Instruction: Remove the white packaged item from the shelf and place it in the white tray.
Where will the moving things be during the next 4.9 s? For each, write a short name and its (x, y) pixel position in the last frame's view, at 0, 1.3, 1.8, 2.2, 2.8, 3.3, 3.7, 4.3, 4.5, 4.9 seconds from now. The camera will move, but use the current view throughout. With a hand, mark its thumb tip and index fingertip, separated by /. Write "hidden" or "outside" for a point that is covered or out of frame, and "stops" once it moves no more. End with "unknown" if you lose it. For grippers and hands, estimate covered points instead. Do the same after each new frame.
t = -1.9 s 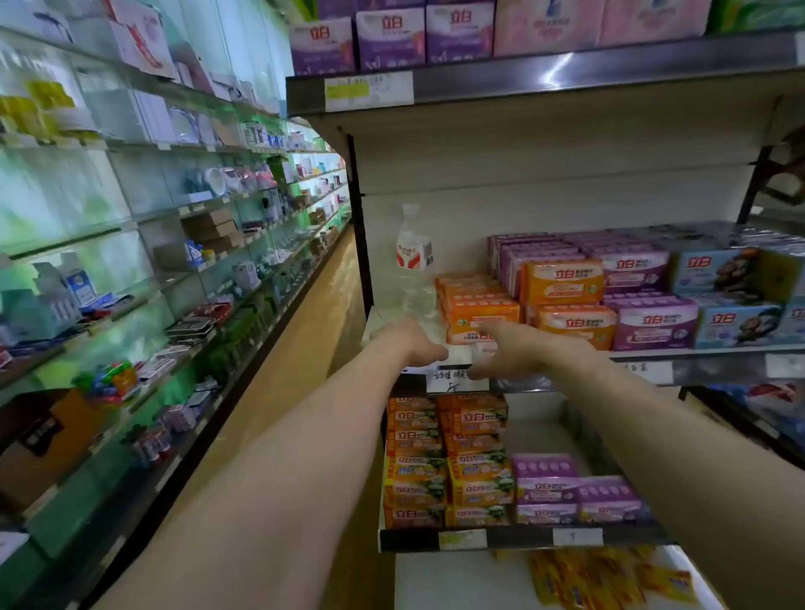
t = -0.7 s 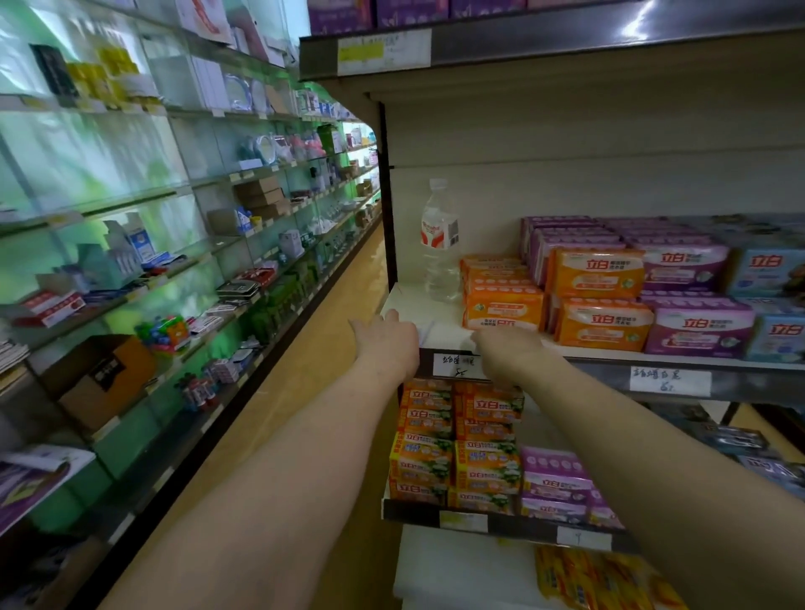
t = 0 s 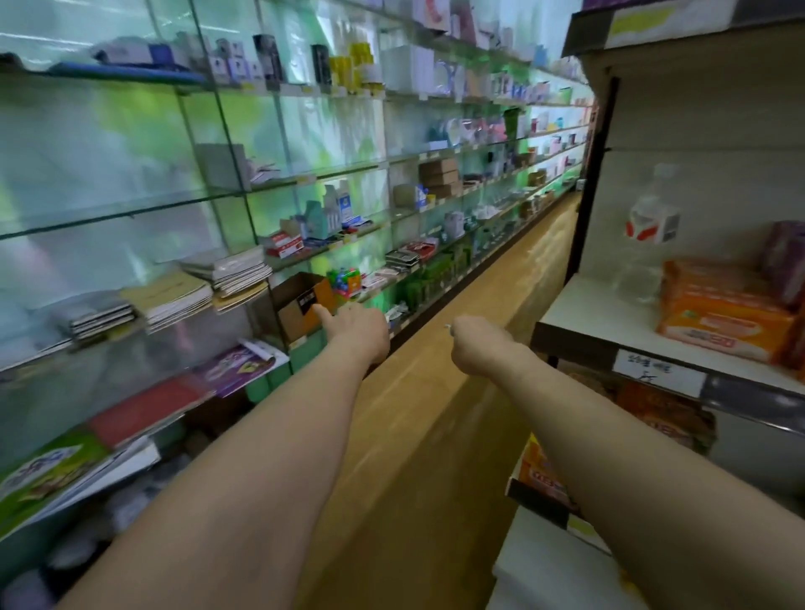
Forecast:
white flat packet with cartoon print: hidden hidden hidden hidden (440, 186) (466, 184) hidden hidden hidden hidden
white flat packet with cartoon print: (449, 328) (366, 265) (402, 224) (422, 209) (461, 194) (484, 189) (506, 175) (508, 167) (506, 160) (502, 154)
left hand: (367, 335)/(371, 335) (310, 269)/(311, 269) (356, 221)/(357, 223) (383, 208)/(385, 210) (428, 190)/(431, 191) (456, 187)/(457, 189) (479, 177)/(481, 177) (486, 167)/(487, 168) (487, 161)/(488, 162) (485, 155)/(486, 156)
right hand: (469, 342)/(456, 347) (372, 273)/(371, 274) (406, 231)/(405, 232) (428, 216)/(426, 219) (464, 200)/(463, 203) (488, 193)/(486, 195) (509, 179)/(508, 181) (514, 170)/(511, 173) (513, 164)/(510, 166) (508, 157)/(505, 159)

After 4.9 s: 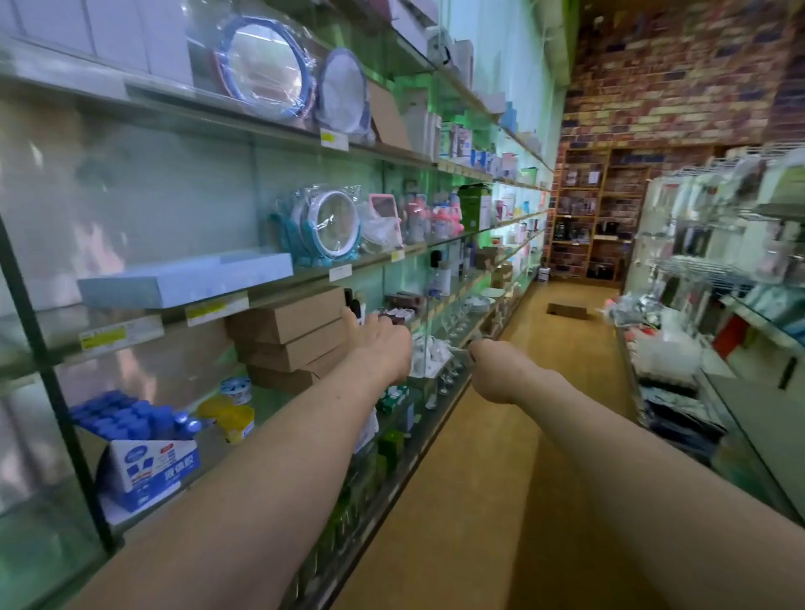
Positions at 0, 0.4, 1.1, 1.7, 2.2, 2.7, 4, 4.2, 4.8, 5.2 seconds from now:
white flat packet with cartoon print: hidden (383, 284) (303, 211) (202, 215) (184, 216) (154, 238) (135, 267) (144, 269) (147, 251) (164, 230)
white flat packet with cartoon print: (460, 351) (404, 295) (347, 226) (275, 205) (226, 197) (194, 214) (173, 255) (178, 261) (193, 244) (207, 224)
shallow white tray: (189, 278) (189, 278) (189, 278) (189, 278) (189, 278) (209, 282) (197, 288) (218, 280) (227, 272) (228, 273)
left hand: (385, 350)/(390, 357) (365, 291)/(366, 287) (287, 213)/(287, 231) (196, 207)/(201, 212) (185, 204)/(186, 204) (160, 219)/(157, 220) (147, 253)/(146, 258) (165, 254)/(147, 263) (168, 235)/(156, 238) (193, 220)/(187, 228)
right hand: (483, 370)/(472, 373) (423, 295)/(408, 294) (354, 228)/(343, 234) (279, 202)/(278, 213) (224, 195)/(225, 198) (230, 268)/(225, 273) (223, 266)/(215, 268) (230, 260)/(233, 280) (231, 282)/(255, 283) (209, 246)/(190, 226)

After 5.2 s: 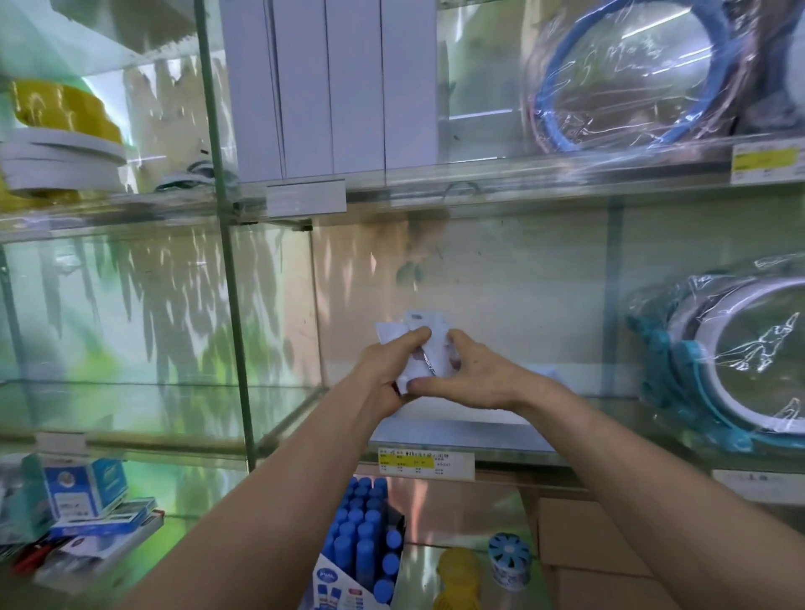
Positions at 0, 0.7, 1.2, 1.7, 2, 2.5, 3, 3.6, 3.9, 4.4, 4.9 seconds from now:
white flat packet with cartoon print: (395, 346) (383, 355) (417, 356) (440, 352) (401, 348) (387, 352) (405, 354) (411, 343) (403, 337) (449, 347) (478, 368)
white flat packet with cartoon print: (431, 346) (454, 409) (454, 409) (454, 409) (443, 410) (445, 415) (463, 412) (455, 394) (427, 401) (447, 409) (450, 407)
left hand: (430, 336)/(434, 342) (386, 346)/(384, 346) (414, 351)/(409, 356) (439, 330)/(434, 364) (405, 356)/(406, 354) (386, 360)/(385, 354) (400, 363)/(399, 356) (407, 350)/(407, 347) (396, 344)/(397, 338) (447, 341)/(449, 362) (418, 402)/(414, 404)
right hand: (406, 382)/(435, 341) (481, 383)/(489, 355) (455, 337)/(452, 352) (460, 344)/(466, 347) (448, 399)/(458, 393) (415, 419)/(444, 408) (442, 420)/(476, 399) (480, 378)/(472, 382) (455, 401)/(450, 379) (465, 365)/(467, 367) (509, 355)/(497, 361)

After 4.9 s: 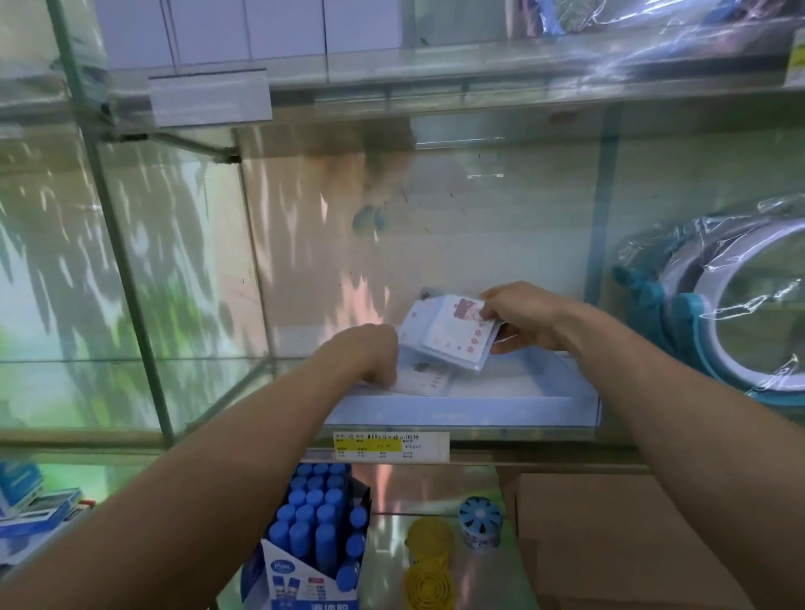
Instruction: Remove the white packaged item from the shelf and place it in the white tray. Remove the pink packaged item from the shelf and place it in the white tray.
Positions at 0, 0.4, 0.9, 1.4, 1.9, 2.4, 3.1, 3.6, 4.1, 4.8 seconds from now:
white flat packet with cartoon print: (450, 331) (444, 378) (411, 365) (415, 365) (413, 367) (408, 360) hidden hidden hidden hidden
white flat packet with cartoon print: (419, 376) (384, 383) (403, 387) (413, 381) (412, 383) (409, 383) hidden hidden hidden hidden
left hand: (382, 372)/(377, 374) (382, 359)/(397, 321) (385, 370)/(381, 369) (366, 371)/(386, 367) (378, 374)/(396, 363) (381, 367)/(385, 374) (316, 397)/(315, 346) outside/(75, 553) outside unknown
right hand: (487, 314)/(472, 321) (420, 359)/(437, 334) (426, 383)/(434, 361) (435, 384)/(431, 361) (438, 377)/(422, 367) (436, 366)/(416, 368) (376, 378)/(357, 384) outside outside unknown

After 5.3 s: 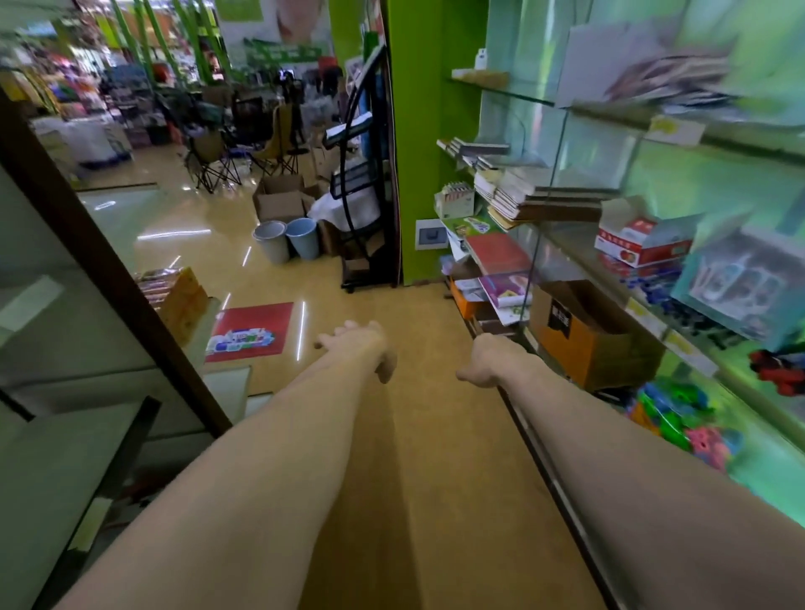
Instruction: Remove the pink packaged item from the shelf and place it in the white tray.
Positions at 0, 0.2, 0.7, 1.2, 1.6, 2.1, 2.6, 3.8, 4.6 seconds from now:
left hand: (384, 379)/(369, 332) (382, 329)/(368, 287) (376, 271)/(370, 241) (394, 183)/(399, 170) (457, 122)/(469, 101) (557, 75)/(576, 40) (649, 64)/(683, 37) (710, 33)/(692, 48) (714, 25)/(722, 33)
right hand: (458, 371)/(475, 368) (449, 322)/(466, 320) (422, 265)/(437, 268) (422, 179)/(432, 185) (471, 110)/(486, 115) (595, 31)/(607, 32) (715, 21)/(727, 20) (735, 22)/(746, 14) (760, 129)/(775, 118)

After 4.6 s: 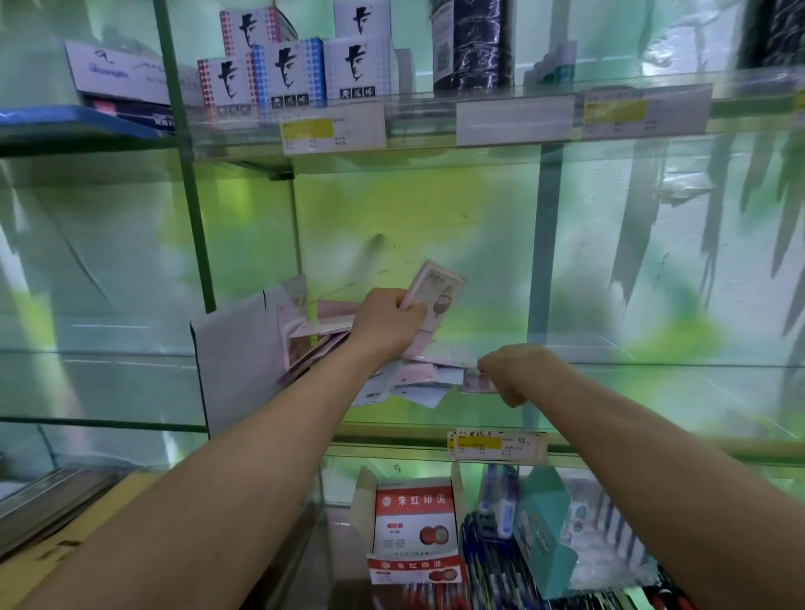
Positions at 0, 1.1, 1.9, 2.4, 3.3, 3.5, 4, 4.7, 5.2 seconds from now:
pink flat packet: (428, 308) (397, 316) (596, 364) outside hidden hidden hidden hidden hidden
pink flat packet: (481, 380) (487, 312) (689, 391) outside hidden hidden hidden hidden hidden
left hand: (420, 304)/(426, 309) (387, 299)/(385, 314) (615, 362)/(595, 350) outside unknown
right hand: (510, 392)/(493, 372) (507, 299)/(510, 284) (720, 366)/(722, 374) unknown

